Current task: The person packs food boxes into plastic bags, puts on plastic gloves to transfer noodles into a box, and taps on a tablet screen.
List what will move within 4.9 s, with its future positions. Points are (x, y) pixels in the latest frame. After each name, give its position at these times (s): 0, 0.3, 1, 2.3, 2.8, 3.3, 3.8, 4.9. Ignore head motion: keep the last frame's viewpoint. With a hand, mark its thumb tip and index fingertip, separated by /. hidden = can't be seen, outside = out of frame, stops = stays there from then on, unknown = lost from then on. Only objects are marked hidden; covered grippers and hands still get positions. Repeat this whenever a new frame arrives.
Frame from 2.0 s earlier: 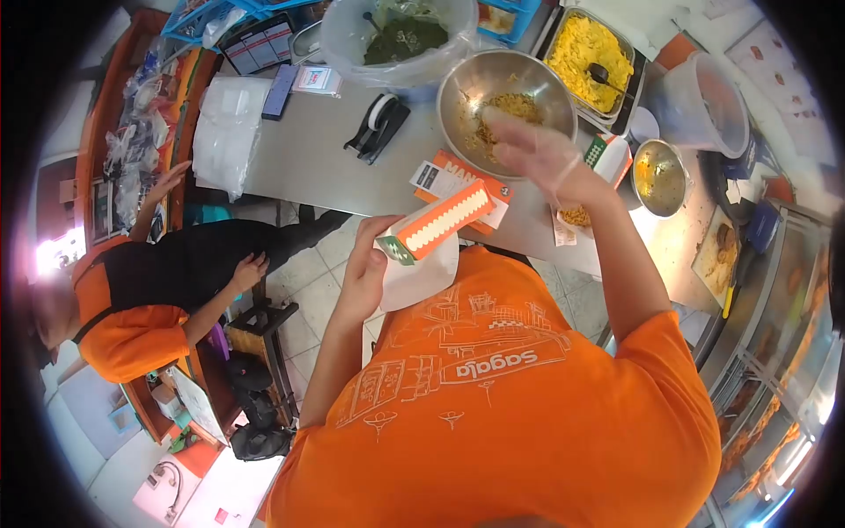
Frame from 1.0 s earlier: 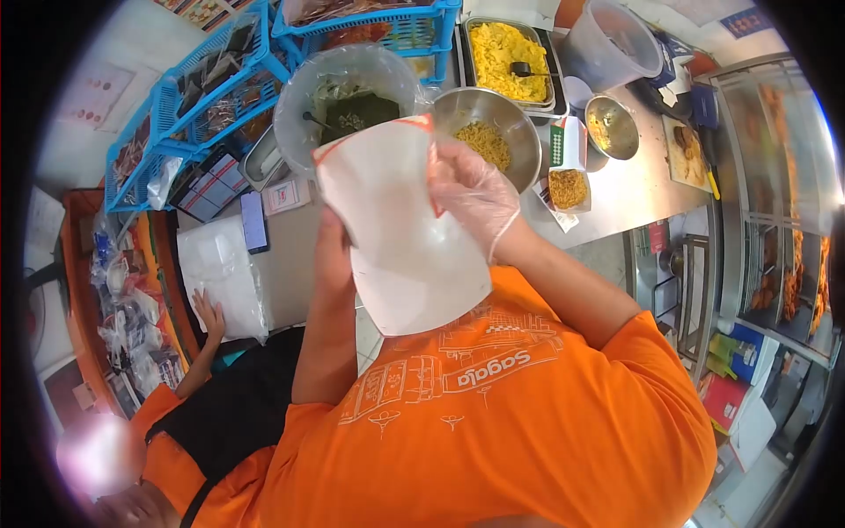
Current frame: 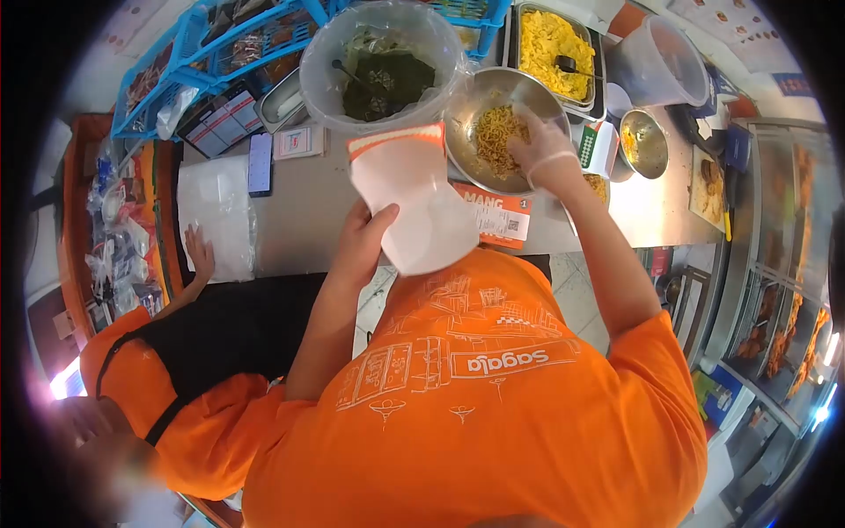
empty orange and white takeaway box: (412, 195) (411, 189) (448, 183) (580, 193) (688, 188) (681, 224) stops
closed orange food box with white label: (495, 218) (495, 218) (495, 218) (495, 218) (495, 218) (491, 215) (437, 198) (437, 199)
left hand: (395, 208)/(399, 193) (393, 201)/(392, 185) (431, 198)/(430, 181) (549, 272)/(532, 254) (516, 264)/(510, 247) (465, 246)/(486, 218) (417, 223)/(439, 203) (547, 251)/(559, 236)
right hand: (507, 150)/(508, 120) (500, 136)/(499, 120) (550, 132)/(540, 97) (600, 201)/(587, 177) (673, 208)/(677, 205) (567, 221)/(559, 215) (606, 214)/(612, 210) (579, 217)/(579, 207)

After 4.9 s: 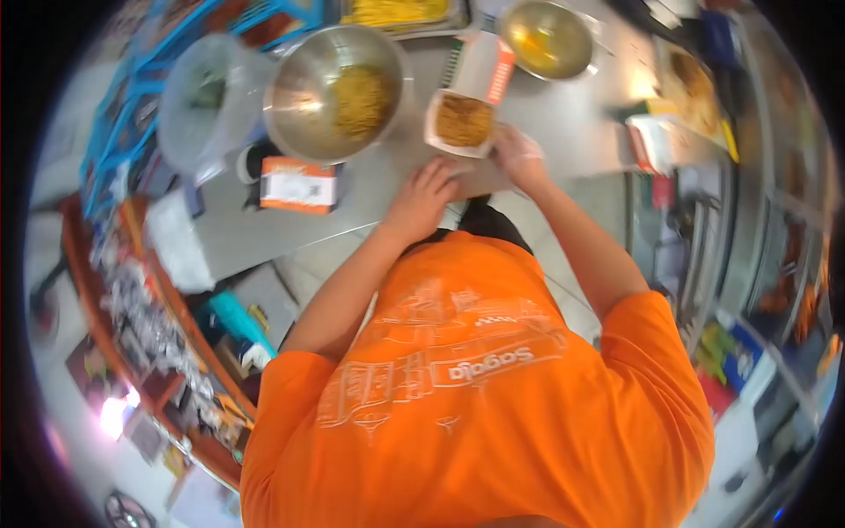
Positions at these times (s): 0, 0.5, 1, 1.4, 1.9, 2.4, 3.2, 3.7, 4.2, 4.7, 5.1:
left hand: (442, 202)/(454, 182) (224, 240)/(220, 232) (172, 189)/(157, 183) (184, 190)/(175, 183) (172, 188)/(162, 181) (168, 185)/(157, 177) (183, 191)/(178, 173) (175, 196)/(167, 180) (175, 187)/(170, 175) stops
right hand: (495, 150)/(495, 139) (521, 128)/(518, 129) (466, 245)/(467, 248) (402, 236)/(411, 234) (393, 245)/(403, 242) (372, 252)/(381, 250) (375, 253)/(381, 244) (366, 267)/(368, 261) (357, 256)/(359, 253) (367, 274)/(369, 267) (358, 262)/(360, 254)

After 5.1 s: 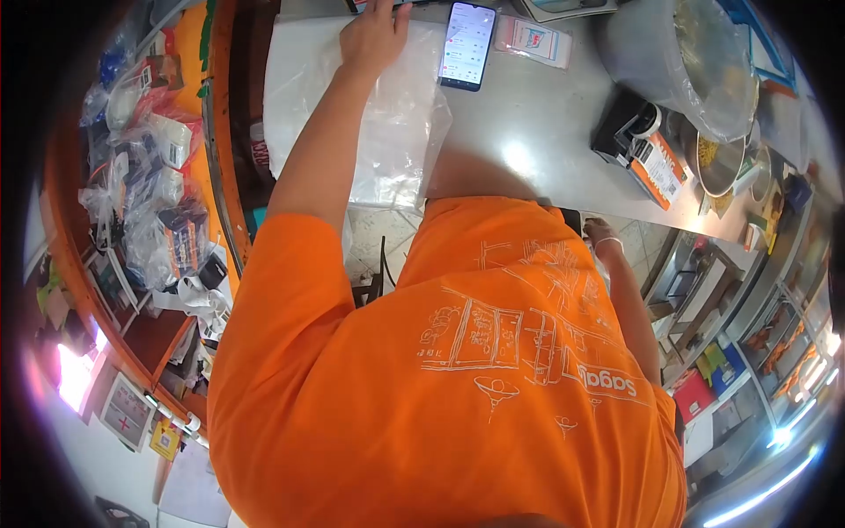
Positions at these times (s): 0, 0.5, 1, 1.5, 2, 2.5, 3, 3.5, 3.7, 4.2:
right hand: (585, 233)/(579, 224) (587, 231)/(581, 227) (585, 232)/(578, 225) (565, 221)/(586, 182) stops

